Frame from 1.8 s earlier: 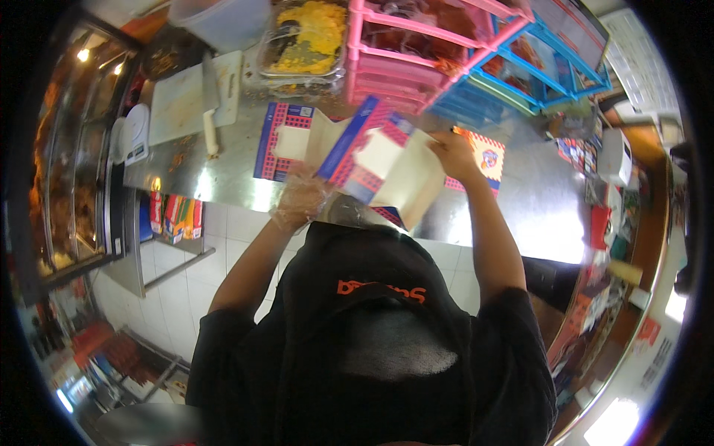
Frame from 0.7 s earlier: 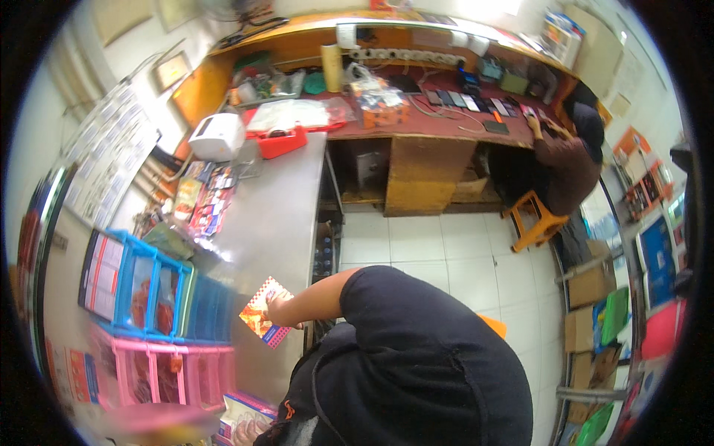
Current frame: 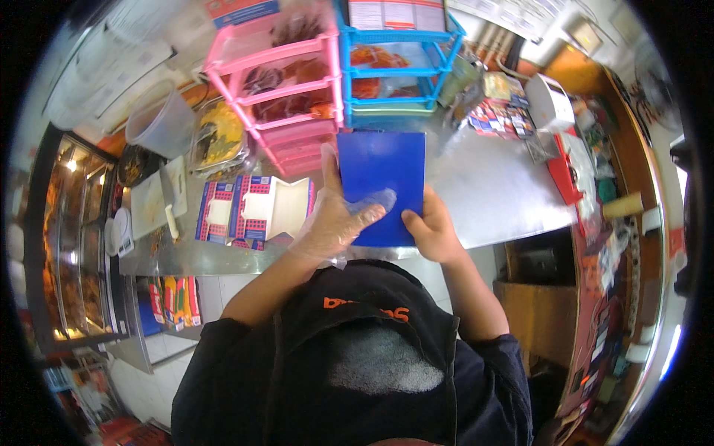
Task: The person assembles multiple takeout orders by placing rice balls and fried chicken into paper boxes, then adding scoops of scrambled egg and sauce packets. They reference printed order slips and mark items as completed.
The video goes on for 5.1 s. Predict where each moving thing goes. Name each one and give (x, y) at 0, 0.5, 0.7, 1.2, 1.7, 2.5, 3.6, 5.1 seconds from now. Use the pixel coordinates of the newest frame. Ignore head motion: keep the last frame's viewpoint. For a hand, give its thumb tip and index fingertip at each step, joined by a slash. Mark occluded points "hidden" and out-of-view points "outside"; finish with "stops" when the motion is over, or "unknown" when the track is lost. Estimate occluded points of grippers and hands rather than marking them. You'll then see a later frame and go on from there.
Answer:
blue and pink paper takeout box: (382, 187) (331, 183) (328, 186) (321, 178) (281, 184) (306, 204) stops
blue and pink paper takeout box: hidden hidden hidden hidden hidden hidden (150, 47) (384, 199)
left hand: (377, 198)/(354, 154) (310, 194)/(306, 195) (297, 198)/(293, 202) (300, 201)/(269, 168) (264, 233)/(245, 215) (231, 269)/(241, 264) (180, 229)/(201, 188) (365, 220)/(328, 190)
right hand: (408, 210)/(403, 179) (343, 212)/(339, 181) (358, 176)/(366, 154) (358, 189)/(353, 165) (330, 176)/(321, 159) (318, 161)/(305, 129) (280, 74)/(227, 67) (422, 191)/(416, 183)

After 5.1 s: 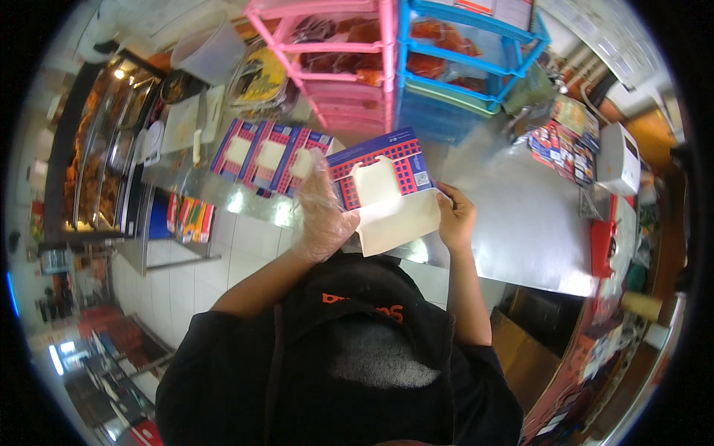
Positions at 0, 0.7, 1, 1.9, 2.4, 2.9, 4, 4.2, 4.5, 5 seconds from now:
blue and pink paper takeout box: (385, 192) (369, 180) stops
paper-wrapped rice ball: hidden hidden hidden hidden hidden (122, 422) (157, 430) (156, 430) (156, 428) (137, 430)
paper-wrapped rice ball: hidden hidden hidden hidden hidden (153, 429) (153, 429) (153, 430) (154, 432) (129, 428)
left hand: (362, 205)/(332, 161) (209, 285)/(212, 271) (145, 335)/(154, 308) (123, 381)/(118, 366) (120, 388)/(127, 404) (128, 410)/(130, 407) (121, 409)/(126, 412) (120, 409)/(125, 413) (120, 410)/(125, 415) (119, 424)/(132, 434)
right hand: (440, 195)/(438, 183) (361, 129)/(368, 97) (170, 274)/(162, 261) (135, 354)/(138, 351) (115, 330)/(118, 330) (112, 385)/(113, 385) (159, 430)/(160, 429) (159, 427)/(161, 431) (157, 423)/(160, 431) (135, 426)/(142, 433)

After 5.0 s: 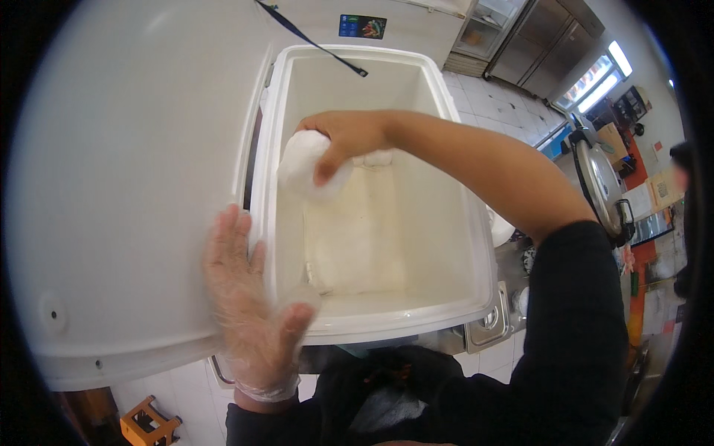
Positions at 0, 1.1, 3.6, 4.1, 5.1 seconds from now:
paper-wrapped rice ball: (310, 165) (290, 279) hidden hidden hidden
left hand: (320, 310)/(223, 215) (331, 330)/(241, 233) unknown
right hand: (325, 189)/(298, 152) (383, 157)/(374, 147) unknown

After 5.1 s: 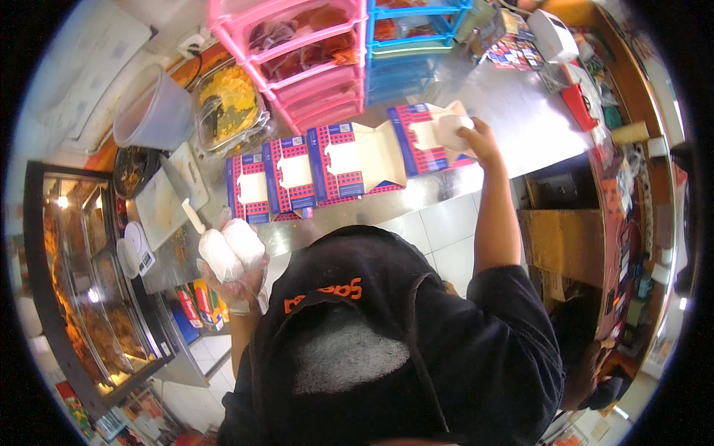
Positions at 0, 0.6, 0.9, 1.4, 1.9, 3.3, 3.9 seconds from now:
blue and pink paper takeout box: (250, 188) (250, 188) (250, 188) (250, 188) (250, 188) (250, 188) (256, 204)
blue and pink paper takeout box: (292, 174) (292, 174) (292, 174) (292, 174) (292, 174) (347, 153) (308, 181)
blue and pink paper takeout box: (355, 161) (355, 161) (365, 154) (385, 136) (396, 143) (396, 143) (391, 140)
blue and pink paper takeout box: (431, 138) (454, 135) stops
paper-wrapped rice ball: (243, 242) (234, 220) (238, 217) (247, 194) (294, 163) (337, 155) (337, 155)
paper-wrapped rice ball: (220, 255) (228, 241) (238, 238) (263, 206) (296, 183) (274, 186) hidden
paper-wrapped rice ball: (463, 129) (379, 153) (394, 142) stops
left hand: (194, 264)/(224, 221) (200, 254)/(230, 210) (220, 249)/(244, 208) (251, 208)/(270, 176) (298, 193)/(294, 164) (281, 181)/(282, 167) (273, 192)/(268, 185)
right hand: (457, 130)/(458, 120) (380, 153)/(394, 137) (344, 188)/(341, 170) (378, 161)/(384, 159) (338, 159)/(328, 151) (363, 198)/(364, 192) (378, 182)/(380, 161)

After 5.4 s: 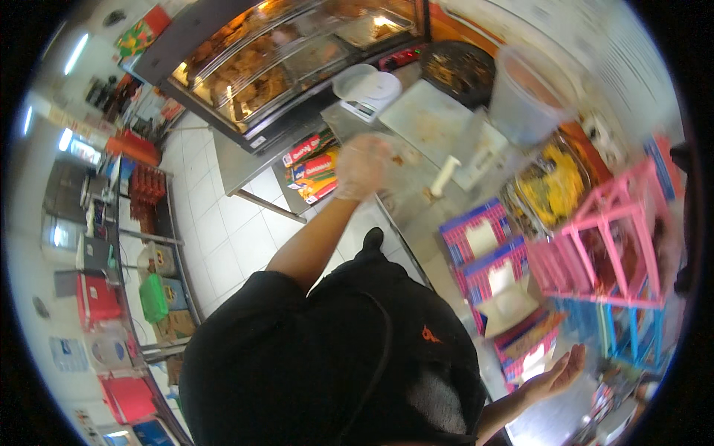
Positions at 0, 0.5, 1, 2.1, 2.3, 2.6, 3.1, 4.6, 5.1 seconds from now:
sliding glass door of food warmer: (340, 33) (318, 29) (271, 52) (248, 66) stops
left hand: (385, 145)/(373, 141) (302, 82)/(298, 77) (317, 128)/(312, 122) (351, 18)/(350, 8) (352, 17)/(352, 10) (352, 19)/(348, 10) (360, 11)/(346, 3) (352, 5)/(336, 5) (373, 12)/(363, 2)
right hand: (566, 358)/(581, 347) (466, 174)/(476, 162) (394, 23)/(408, 15) (409, 75)/(437, 67) (429, 115)/(458, 109) (437, 141)/(463, 140) (437, 143)/(452, 133) (440, 145)/(447, 136) (450, 192)/(457, 189)

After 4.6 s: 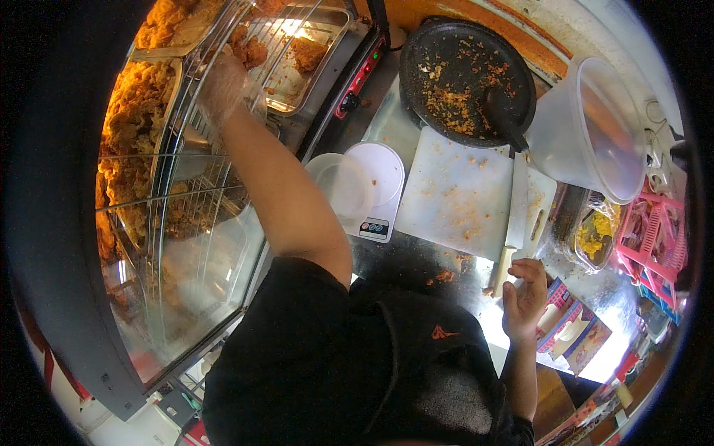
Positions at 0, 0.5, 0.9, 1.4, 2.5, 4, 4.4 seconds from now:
blue and pink paper takeout box: (587, 346) (587, 346) (587, 346) (587, 346) (587, 346) (578, 326) (589, 359)
blue and pink paper takeout box: hidden hidden hidden (591, 389) (571, 356) (591, 353) (591, 353)
fried chicken piece: (248, 50) (246, 49) (303, 86) (545, 391) hidden (599, 324) (598, 352)
fried chicken piece: (268, 7) (248, 40) (316, 83) (583, 396) (591, 342) (609, 332) (609, 332)
left hand: (230, 53)/(203, 69) (274, 37)/(244, 28) (325, 76)/(284, 57) (510, 385)/(570, 337) (585, 347)/(598, 336) (590, 309)/(593, 299) (616, 327)/(623, 327)
right hand: (506, 284)/(514, 272) (522, 325)/(528, 318) (517, 351)/(526, 342) (556, 391)/(565, 386) (567, 353)/(576, 351) (565, 333)/(576, 323) (573, 374)/(578, 376)

